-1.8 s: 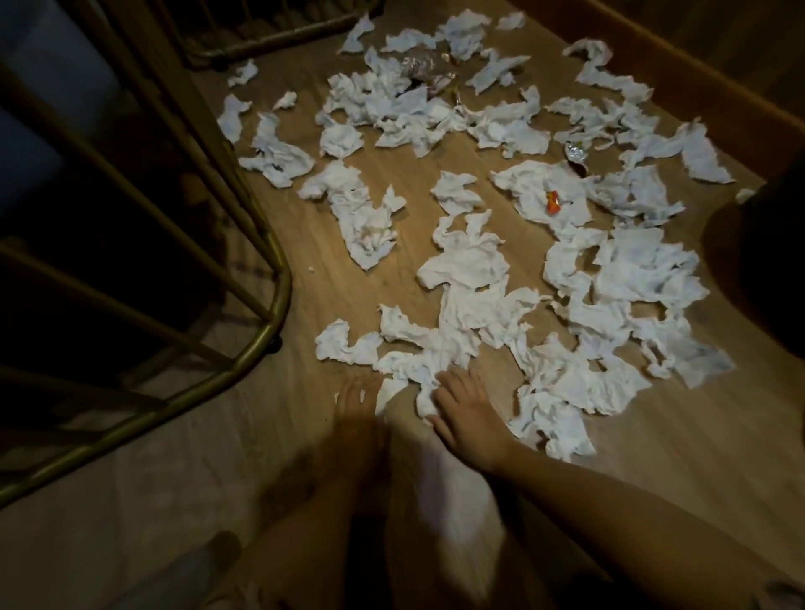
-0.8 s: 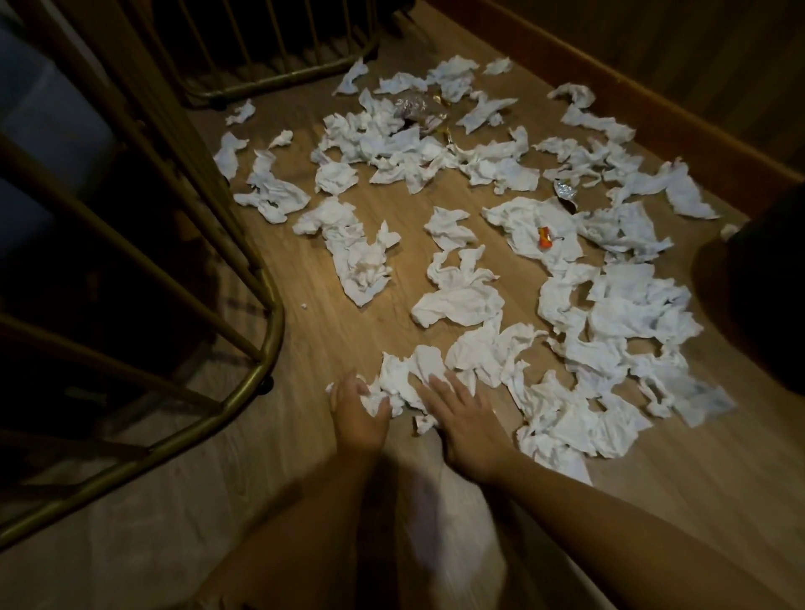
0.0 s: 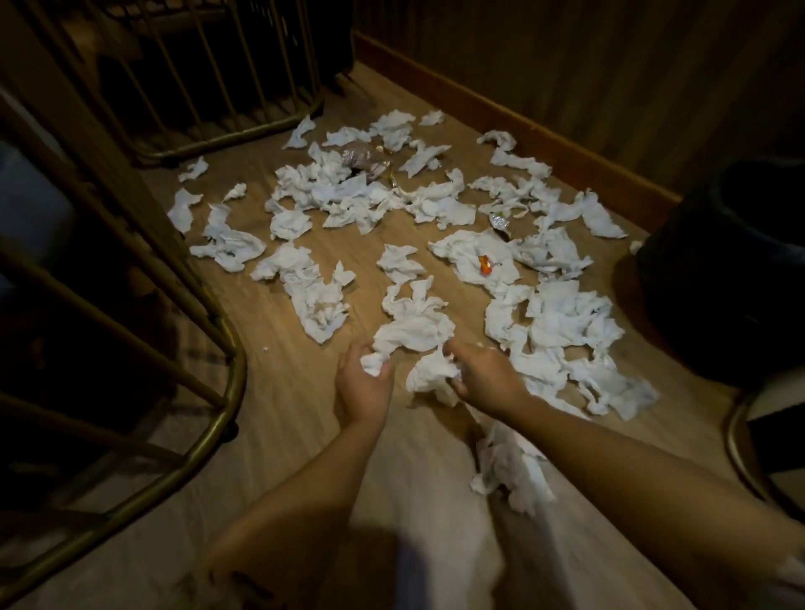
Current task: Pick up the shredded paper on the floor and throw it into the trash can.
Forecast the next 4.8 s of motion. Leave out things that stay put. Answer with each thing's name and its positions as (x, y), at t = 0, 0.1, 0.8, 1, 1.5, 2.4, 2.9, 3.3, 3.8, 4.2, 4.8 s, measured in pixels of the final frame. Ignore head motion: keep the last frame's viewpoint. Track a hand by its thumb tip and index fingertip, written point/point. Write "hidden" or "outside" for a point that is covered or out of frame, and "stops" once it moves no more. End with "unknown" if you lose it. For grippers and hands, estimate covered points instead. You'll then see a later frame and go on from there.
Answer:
crumpled white tissue scraps: (372, 363) (397, 331) (737, 160) (798, 185) (796, 186) hidden hidden hidden hidden hidden hidden
crumpled white tissue scraps: (434, 374) (470, 321) outside outside outside hidden hidden hidden hidden hidden hidden
crumpled white tissue scraps: hidden (452, 365) (452, 365) (452, 365) (452, 365) (452, 365) (452, 365) (462, 375) (437, 390) (433, 416) (501, 316)
crumpled white tissue scraps: (506, 465) (506, 465) (506, 465) (506, 465) (506, 465) (506, 465) (506, 465) (477, 448) (490, 471) (494, 446) (584, 373)
left hand: (393, 362)/(379, 343) (412, 333)/(409, 324) (787, 154)/(770, 148) outside/(784, 162) outside (459, 326)/(460, 319) (450, 417)/(463, 374) (447, 423)/(456, 403) (423, 388)/(437, 386) (436, 459)/(434, 426) (500, 324)/(515, 314)
right hand: (446, 377)/(442, 354) (479, 331)/(467, 302) outside outside outside (501, 278)/(493, 274) (476, 439)/(505, 421) (462, 479)/(475, 480) (476, 458)/(487, 471) (472, 431)/(486, 442) (571, 351)/(562, 378)

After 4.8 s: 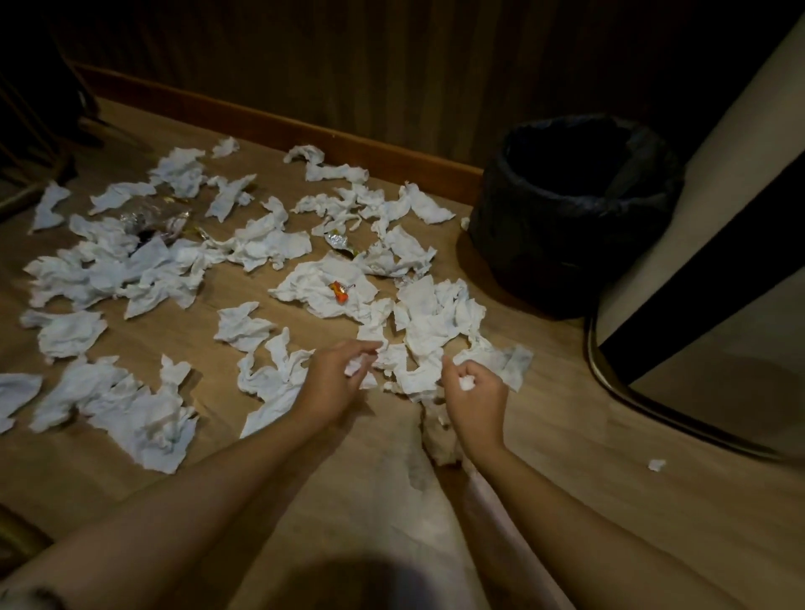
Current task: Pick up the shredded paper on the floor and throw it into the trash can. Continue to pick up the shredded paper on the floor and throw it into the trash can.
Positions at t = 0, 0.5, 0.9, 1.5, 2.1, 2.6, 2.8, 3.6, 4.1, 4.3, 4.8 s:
crumpled white tissue scraps: (361, 370) (369, 159) (425, 87) (576, 110) hidden hidden hidden hidden hidden hidden hidden
crumpled white tissue scraps: (465, 381) (453, 157) (520, 140) (608, 149) hidden hidden hidden hidden hidden hidden hidden
crumpled white tissue scraps: (374, 330) (374, 330) (374, 330) (374, 330) (374, 330) (374, 330) (374, 330) (373, 401) (388, 419) (384, 374) (436, 226)
crumpled white tissue scraps: (415, 374) (415, 374) (415, 374) (415, 374) (415, 374) (415, 374) (415, 374) (463, 384) (466, 396) (458, 367) (509, 213)
left hand: (370, 361)/(382, 344) (390, 202)/(378, 156) (426, 132)/(431, 101) (565, 142)/(541, 135) (510, 177)/(517, 167) (424, 358)/(433, 345) (444, 397)/(431, 383) (390, 419)/(359, 379) (396, 420)/(384, 410) (394, 368)/(385, 349) (482, 206)/(461, 215)
right hand: (447, 360)/(450, 390) (451, 145)/(446, 177) (527, 113)/(524, 130) (607, 154)/(623, 168) (593, 127)/(593, 115) (463, 367)/(456, 369) (455, 444)/(444, 420) (461, 397)/(449, 382) (446, 401)/(452, 405) (441, 372)/(444, 372) (492, 207)/(504, 214)

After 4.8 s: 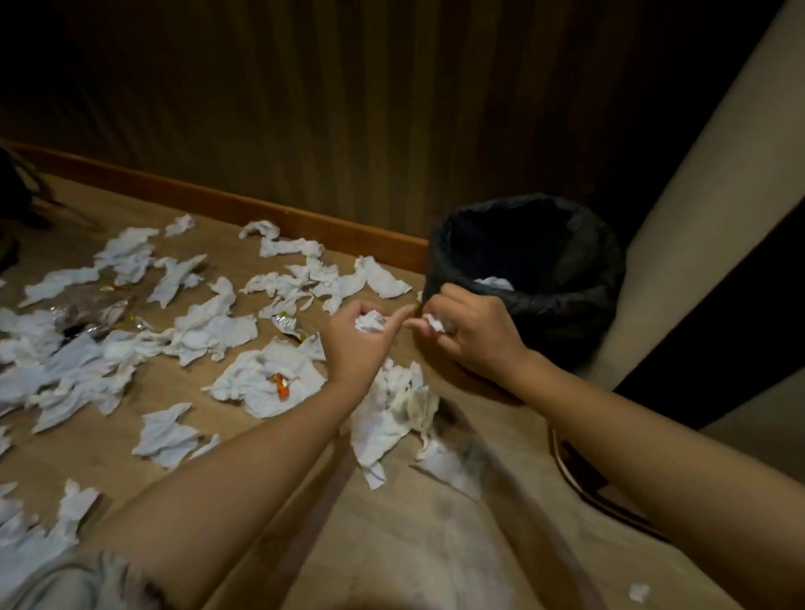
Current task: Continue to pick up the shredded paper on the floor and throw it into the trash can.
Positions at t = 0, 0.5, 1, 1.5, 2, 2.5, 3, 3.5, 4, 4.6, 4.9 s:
crumpled white tissue scraps: (371, 322) (470, 224) hidden hidden hidden hidden hidden hidden hidden hidden hidden
crumpled white tissue scraps: (434, 323) (553, 219) hidden hidden hidden hidden hidden hidden hidden hidden hidden
crumpled white tissue scraps: (384, 418) (384, 418) (384, 418) (384, 418) (384, 418) (384, 418) (349, 471) (281, 449) (334, 480) (309, 410) (337, 322)
crumpled white tissue scraps: (450, 465) (450, 465) (450, 465) (450, 465) (450, 465) (425, 443) (402, 424) (404, 413) (429, 427) (409, 376) (418, 304)
left hand: (409, 310)/(388, 319) (473, 215)/(478, 206) (472, 242)/(476, 228) (381, 379)/(383, 361) (378, 453)/(357, 439) (402, 449)/(364, 391) (356, 479)/(341, 453) (269, 448)/(271, 429) (362, 467)/(347, 467) (312, 410)/(315, 392) (369, 317)/(346, 312)
right hand: (415, 316)/(433, 319) (576, 204)/(565, 202) (531, 224)/(541, 218) (450, 401)/(442, 370) (418, 481)/(416, 421) (392, 416)/(393, 375) (397, 451)/(407, 445) (392, 416)/(409, 388) (429, 448)/(431, 439) (389, 376)/(402, 379) (394, 282)/(413, 309)

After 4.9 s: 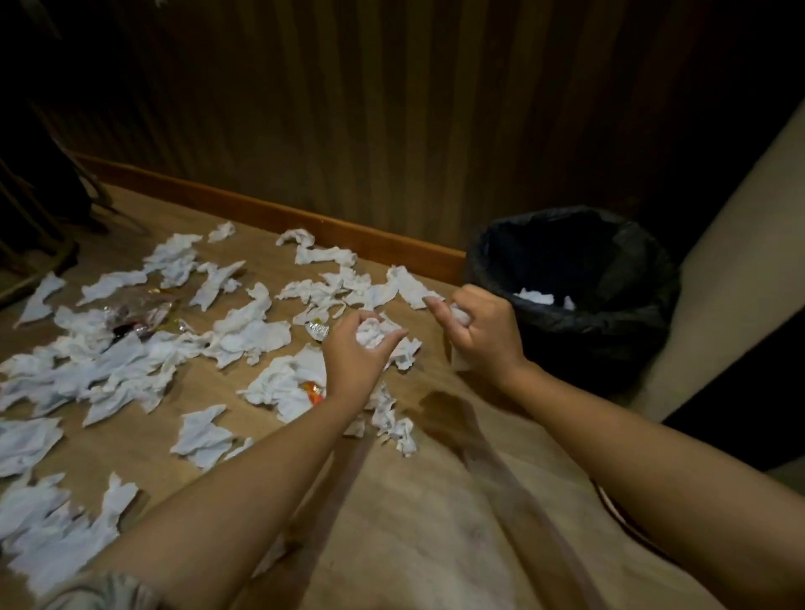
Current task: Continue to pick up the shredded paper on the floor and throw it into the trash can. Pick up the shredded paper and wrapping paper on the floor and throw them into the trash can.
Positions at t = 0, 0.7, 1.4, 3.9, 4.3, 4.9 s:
crumpled white tissue scraps: (374, 332) (534, 255) hidden hidden hidden hidden
crumpled white tissue scraps: (460, 318) (562, 270) hidden hidden hidden hidden
crumpled white tissue scraps: (244, 507) (244, 507) (244, 507) hidden (230, 463) (273, 494)
crumpled white tissue scraps: (392, 421) (392, 421) (392, 421) (304, 440) (317, 430) (329, 448)
small orange wrapper: (313, 392) hidden hidden (305, 424) (297, 423) (318, 447)
left hand: (406, 328)/(383, 323) (532, 273)/(538, 244) (398, 312)/(399, 288) unknown
right hand: (434, 295)/(452, 322) (622, 237)/(601, 247) (462, 285)/(459, 262) (314, 437)/(309, 433) (297, 423)/(292, 416) (304, 450)/(311, 435)

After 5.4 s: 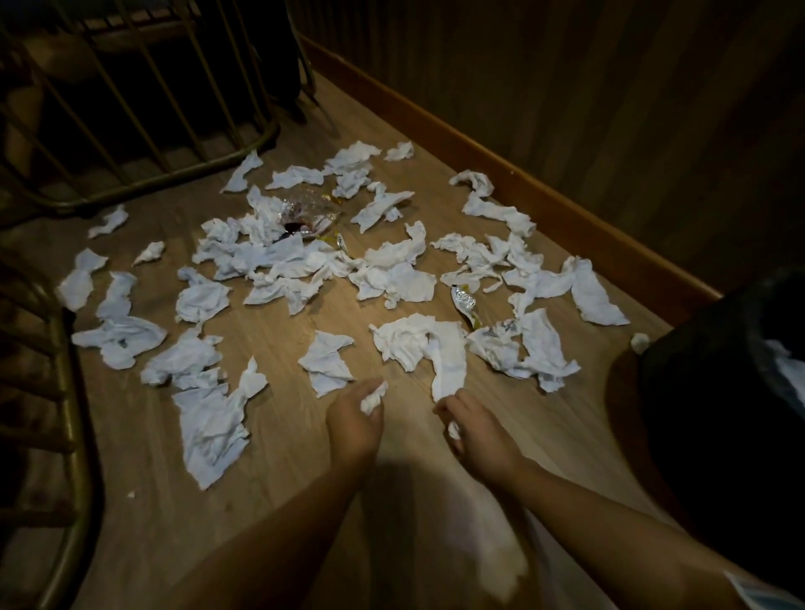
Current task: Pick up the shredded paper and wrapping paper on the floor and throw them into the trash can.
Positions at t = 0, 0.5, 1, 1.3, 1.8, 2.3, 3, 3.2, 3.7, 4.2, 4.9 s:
crumpled white tissue scraps: (374, 399) (411, 213) (628, 180) (792, 272) hidden hidden hidden hidden hidden hidden hidden
crumpled white tissue scraps: (454, 430) (514, 197) (801, 173) outside hidden hidden hidden hidden hidden hidden hidden
crumpled white tissue scraps: (205, 402) (205, 402) (205, 402) (205, 402) (205, 402) (205, 402) (205, 402) (205, 402) (225, 376) (196, 357) (227, 350)
crumpled white tissue scraps: (327, 361) (327, 361) (327, 361) (327, 361) (327, 361) (327, 361) (327, 361) (326, 359) (329, 369) (330, 335) (320, 345)
left hand: (387, 400)/(380, 381) (408, 233)/(408, 222) (651, 188)/(615, 171) (799, 308)/(781, 248) outside (478, 210)/(493, 193) (255, 410)/(228, 378) (269, 436)/(239, 386) (265, 401)/(253, 400) (214, 340)/(198, 340) (235, 363)/(215, 337)
right hand: (441, 425)/(432, 409) (476, 208)/(463, 203) (758, 141)/(737, 151) outside outside (545, 177)/(539, 180) (307, 355)/(318, 326) (298, 376)/(304, 340) (299, 358)/(304, 363) (307, 324)/(298, 303) (258, 305)/(259, 291)

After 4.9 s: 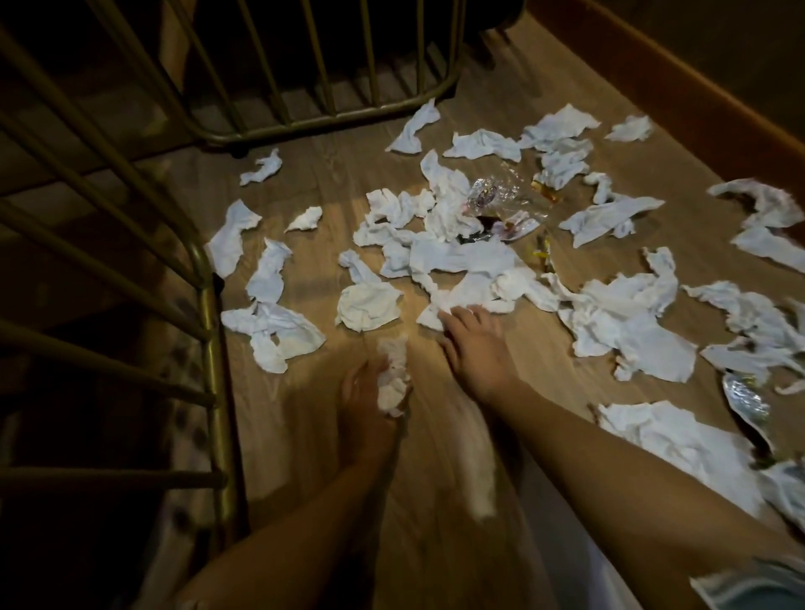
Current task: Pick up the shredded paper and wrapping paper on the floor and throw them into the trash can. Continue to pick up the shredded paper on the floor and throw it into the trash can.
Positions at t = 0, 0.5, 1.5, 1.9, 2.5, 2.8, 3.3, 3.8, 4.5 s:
crumpled white tissue scraps: (392, 377) (407, 408) (506, 390) (593, 335) hidden hidden hidden hidden hidden
crumpled white tissue scraps: (509, 403) (491, 402) (570, 422) (709, 383) outside hidden hidden hidden hidden
left hand: (402, 399)/(383, 359) (442, 412)/(404, 385) (512, 395)/(498, 380) (598, 335)/(572, 307) outside unknown
right hand: (442, 331)/(440, 307) (481, 390)/(492, 381) (560, 427)/(565, 412) (691, 405)/(704, 374) outside unknown

